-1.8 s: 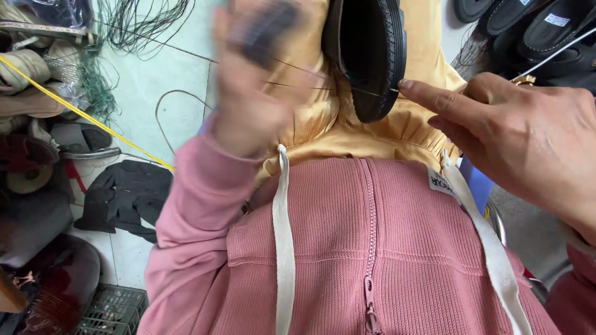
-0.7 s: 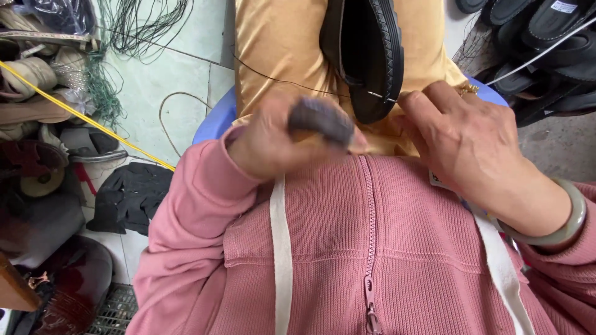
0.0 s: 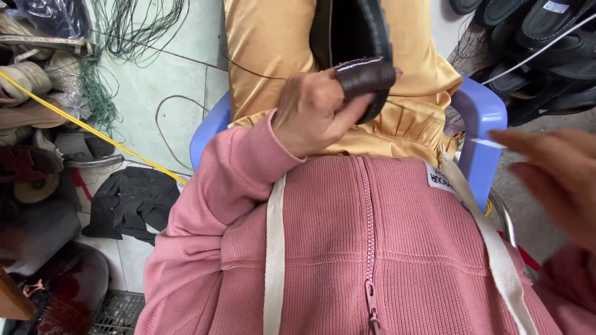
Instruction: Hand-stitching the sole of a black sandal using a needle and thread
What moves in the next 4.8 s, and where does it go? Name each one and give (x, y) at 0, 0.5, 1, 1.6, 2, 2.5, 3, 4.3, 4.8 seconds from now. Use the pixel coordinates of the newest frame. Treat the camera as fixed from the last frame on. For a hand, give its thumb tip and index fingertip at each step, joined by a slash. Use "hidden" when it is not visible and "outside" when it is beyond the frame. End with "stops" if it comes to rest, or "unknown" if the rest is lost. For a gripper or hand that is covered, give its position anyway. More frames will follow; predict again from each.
black sandal: (354, 42) (356, 37) (357, 33) (346, 33) (354, 30) (361, 51) (366, 37) (350, 47) (350, 47)
brass-handled stitching needle: (494, 144) (430, 106) (565, 74) (470, 86) (503, 79) (381, 87) (389, 97) (456, 128) (440, 119)
dark stitching thread: (256, 73) (277, 29) (425, 77) (278, 58) (423, 93) (237, 59) (237, 59) (315, 66) (294, 52)
left hand: (366, 95)/(374, 75) (338, 103)/(314, 60) (333, 110)/(324, 78) outside (361, 101)/(349, 91) (366, 116)/(350, 24) (381, 116)/(385, 30) (290, 50)/(290, 32) (372, 149)/(377, 134)
right hand: (509, 165)/(490, 132) (399, 99)/(408, 107) (516, 64)/(536, 20) (438, 118)/(457, 138) (467, 83)/(473, 67) (420, 113)/(394, 73) (391, 107)/(412, 95) (455, 143)/(447, 139) (404, 141)/(377, 118)

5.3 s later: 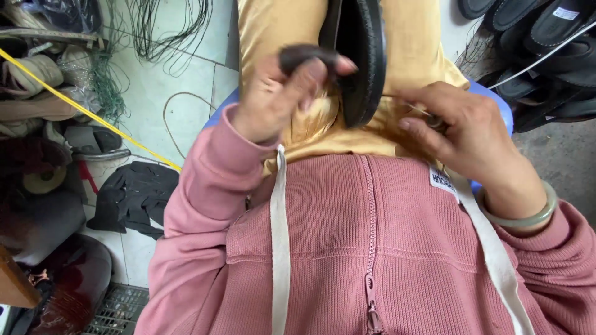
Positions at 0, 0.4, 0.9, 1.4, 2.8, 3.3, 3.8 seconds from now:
black sandal: (359, 51) (359, 51) (359, 51) (367, 49) (360, 52) (355, 52) (356, 63)
brass-handled stitching needle: (428, 117) (481, 95) (387, 95) (441, 98) (370, 102) (395, 106) (470, 126)
dark stitching thread: (391, 97) (304, 68) (289, 67) (258, 51) (297, 99) (260, 103) (314, 72)
left hand: (316, 69)/(338, 64) outside/(241, 5) (135, 21)/(120, 16) (387, 115)/(385, 33) (350, 164)/(355, 157) (366, 124)/(372, 78) (283, 50)/(279, 45)
right hand: (411, 118)/(414, 86) (446, 99)/(450, 129) (423, 120)/(401, 77) (441, 113)/(405, 77) (391, 122)/(385, 94) (444, 127)/(406, 88) (449, 135)/(443, 145)

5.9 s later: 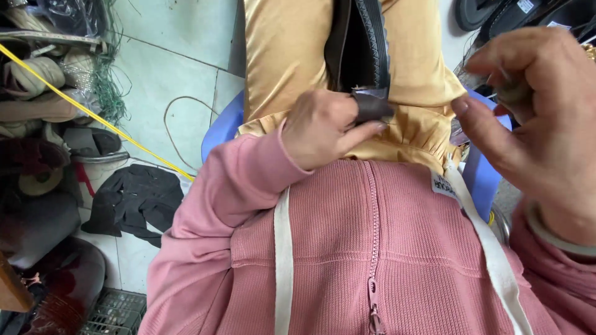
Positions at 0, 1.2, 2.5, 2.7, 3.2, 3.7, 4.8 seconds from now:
brass-handled stitching needle: (510, 90) (406, 111) (457, 156) (455, 150) (449, 134) (443, 118) (382, 94)
dark stitching thread: hidden (260, 101) (410, 131) (325, 70) (306, 56) (344, 86) (299, 92)
left hand: (377, 130)/(347, 121) (384, 121)/(362, 75) (342, 83)/(350, 71) (281, 47)/(260, 53) (387, 138)/(396, 107) (289, 61)/(311, 74) (270, 62)/(247, 30)
right hand: (464, 92)/(474, 82) (400, 122)/(409, 105) (473, 163)/(455, 156) (455, 118)/(455, 133) (425, 133)/(419, 127) (416, 120)/(419, 116) (420, 110)/(397, 77)

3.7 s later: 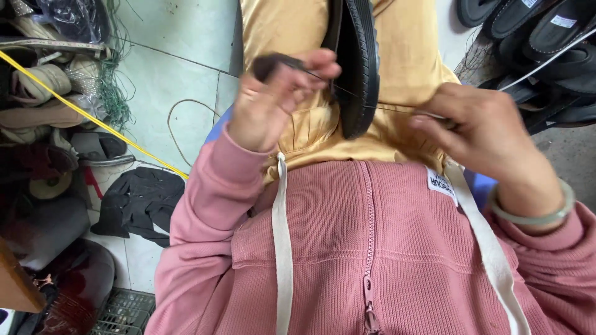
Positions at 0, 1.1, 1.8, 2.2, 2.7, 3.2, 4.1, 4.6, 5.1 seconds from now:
brass-handled stitching needle: (438, 119) (377, 96) (388, 109) (375, 104) (405, 117) (432, 119) (429, 105) (507, 110) (468, 100)
dark stitching thread: (340, 88) (295, 95) (262, 103) (305, 104) (259, 109) (317, 93) (293, 79) (410, 90) (301, 85)
left hand: (281, 66)/(305, 78) (264, 66)/(241, 35) (379, 129)/(360, 77) (347, 161)/(350, 152) (343, 107)/(350, 86) (285, 93)/(293, 85) (335, 119)/(314, 95) (343, 118)/(346, 87) (221, 33)/(242, 44)
right hand: (411, 121)/(414, 117) (414, 112)/(391, 79) (390, 120)/(402, 101) (391, 121)/(402, 115) (446, 139)/(419, 103) (397, 133)/(411, 113) (410, 113)/(389, 110) (463, 116)/(465, 72) (432, 99)/(436, 113)

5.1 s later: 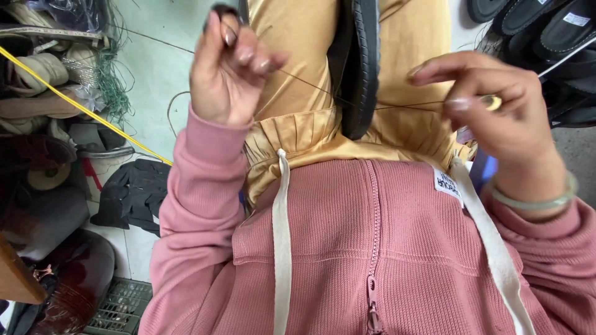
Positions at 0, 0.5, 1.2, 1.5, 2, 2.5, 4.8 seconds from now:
black sandal: (356, 56) (360, 54) (365, 49) (370, 46) (362, 59) (365, 48) (371, 42)
brass-handled stitching needle: (484, 102) (483, 87) (438, 105) (394, 103) (403, 103) (416, 104) hidden
dark stitching thread: (307, 83) (412, 110) (261, 72) (261, 72) (250, 87) (252, 118) hidden
left hand: (224, 28)/(246, 39) (374, 134)/(386, 92) (373, 133)/(359, 67) (378, 126)/(367, 70) (352, 99)/(351, 79) (364, 103)/(351, 103) (383, 127)/(393, 83)
right hand: (445, 100)/(449, 114) (438, 90)/(453, 83) (428, 121)/(400, 90) (397, 119)/(417, 104) (398, 119)/(402, 83) (462, 118)/(426, 88) outside/(582, 61)

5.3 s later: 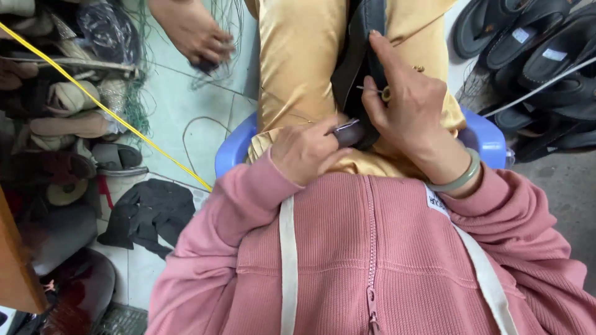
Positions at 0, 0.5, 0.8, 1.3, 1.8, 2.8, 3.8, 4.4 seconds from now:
black sandal: (359, 61) (349, 65) (355, 67) (356, 65) (362, 75) (361, 65) stops
brass-handled stitching needle: (382, 92) (378, 115) (381, 113) (387, 120) (395, 125) hidden hidden hidden
dark stitching thread: hidden (267, 105) (267, 105) (267, 105) (264, 133) (338, 100) hidden hidden
left hand: (344, 148)/(326, 135) (361, 143)/(336, 107) (375, 143)/(347, 103) (378, 143)/(353, 96) (358, 121)/(360, 104) (315, 92)/(303, 88) (350, 144)/(348, 140) (336, 100)/(318, 105)
right hand: (371, 79)/(375, 35) (414, 137)/(392, 102) (418, 134)/(393, 103) (383, 136)/(400, 119) (396, 137)/(392, 107) (437, 131)/(425, 132) (385, 150)/(364, 144) (400, 123)/(405, 121)

